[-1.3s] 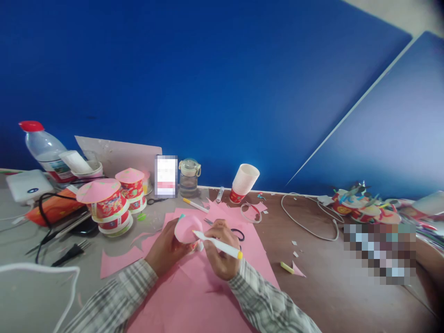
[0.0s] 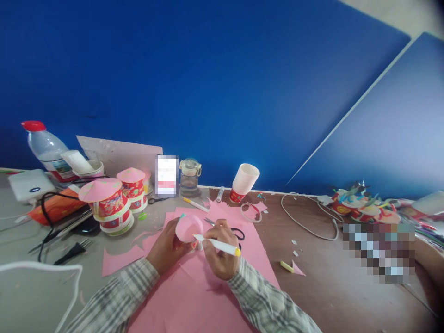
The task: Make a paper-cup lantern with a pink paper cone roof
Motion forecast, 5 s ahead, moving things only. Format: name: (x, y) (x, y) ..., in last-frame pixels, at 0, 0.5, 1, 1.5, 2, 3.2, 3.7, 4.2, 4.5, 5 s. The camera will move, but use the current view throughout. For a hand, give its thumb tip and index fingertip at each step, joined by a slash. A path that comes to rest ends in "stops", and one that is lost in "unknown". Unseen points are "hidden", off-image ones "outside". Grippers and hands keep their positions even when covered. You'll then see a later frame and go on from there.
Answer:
white marker with yellow end: (219, 244) (220, 244) (219, 243) (219, 244) (218, 246) (216, 246) (216, 248) (221, 244) (225, 257) (219, 265)
right hand: (206, 239)/(204, 242) (207, 236)/(203, 238) (205, 237)/(201, 235) (206, 237)/(203, 239) (206, 238)/(202, 241) (202, 240)/(198, 239) (202, 241)/(199, 241) (209, 238)/(204, 241) (211, 250)/(206, 244) (208, 259)/(201, 252)

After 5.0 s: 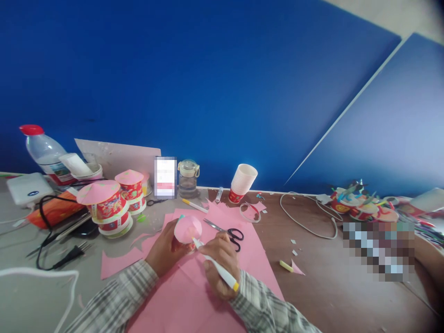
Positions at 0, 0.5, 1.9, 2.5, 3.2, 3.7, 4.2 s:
white marker with yellow end: (217, 265) (216, 265) (215, 263) (211, 265) (211, 266) stops
right hand: (207, 259)/(199, 252) (205, 259)/(198, 252) (204, 257)/(197, 251) (200, 260)/(194, 252) (200, 261)/(194, 253) stops

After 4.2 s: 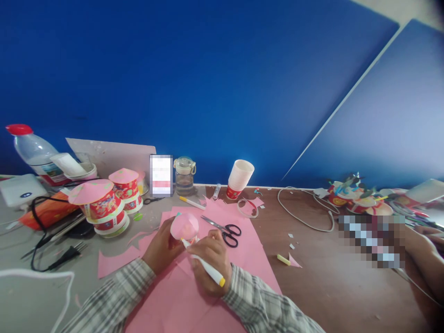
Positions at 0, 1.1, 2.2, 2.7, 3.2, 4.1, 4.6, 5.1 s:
white marker with yellow end: (204, 263) (214, 260) (212, 261) (210, 268) (210, 268) (209, 267) (210, 268) (207, 266)
right hand: (193, 259)/(186, 252) (203, 254)/(198, 248) (201, 253)/(196, 247) (199, 258)/(194, 251) (199, 260)/(194, 253) (198, 258)/(192, 251) (198, 260)/(193, 254) (196, 257)/(190, 251)

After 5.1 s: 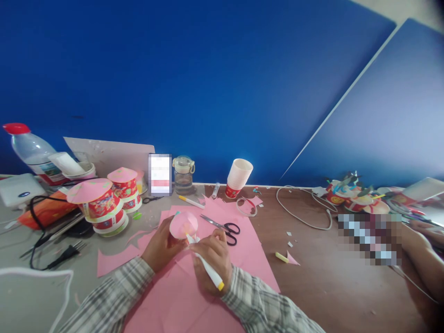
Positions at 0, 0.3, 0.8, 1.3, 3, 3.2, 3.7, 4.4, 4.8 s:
red paper-cup lantern with pink cone roof: (183, 228) (183, 228) (183, 229) (186, 237) (181, 235) stops
white marker with yellow end: (205, 264) (208, 265) (220, 247) (215, 238) (206, 244) (207, 245) (217, 248) (216, 247) (214, 251)
left hand: (187, 240)/(182, 217) (186, 240)/(182, 217) (188, 241)/(183, 216) (189, 252)/(186, 218) (190, 252)/(179, 217) (191, 247)/(183, 219) unknown
right hand: (195, 255)/(189, 249) (196, 257)/(190, 250) (213, 248)/(208, 229) (205, 240)/(208, 221) (199, 245)/(202, 226) (198, 246)/(202, 227) (211, 252)/(205, 232) (210, 254)/(207, 230) (207, 258)/(204, 234)

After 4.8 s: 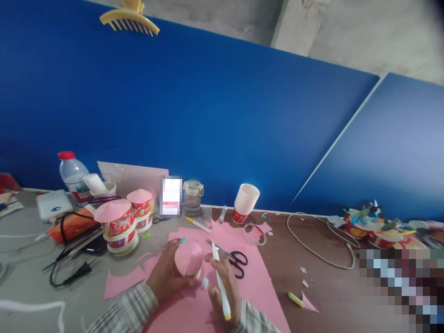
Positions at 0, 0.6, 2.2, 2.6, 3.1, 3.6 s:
white marker with yellow end: (221, 282) (217, 290) (216, 297) (220, 295) (215, 293) (215, 291)
left hand: (192, 280)/(187, 244) (197, 275)/(192, 245) (194, 273)/(192, 244) stops
right hand: (214, 290)/(211, 262) (214, 300)/(208, 273) (207, 289)/(202, 284) (209, 291)/(207, 281) (205, 284)/(201, 278) (205, 282)/(202, 276)

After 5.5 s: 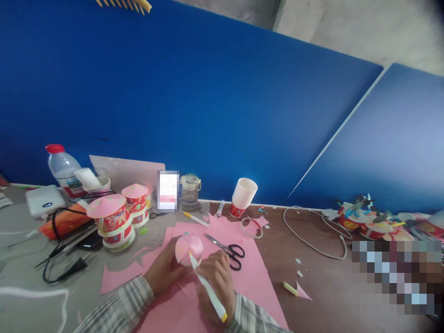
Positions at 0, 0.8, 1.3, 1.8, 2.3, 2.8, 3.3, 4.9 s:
white marker with yellow end: (208, 288) (215, 296) (214, 296) (211, 296) (210, 297) (210, 299) (207, 299) (216, 301)
right hand: (198, 279)/(196, 274) (203, 284)/(201, 281) (204, 285)/(200, 284) (199, 288)/(196, 281) (199, 284)/(196, 282) (198, 289)/(196, 285) (195, 286)/(194, 282) (203, 287)/(201, 284)

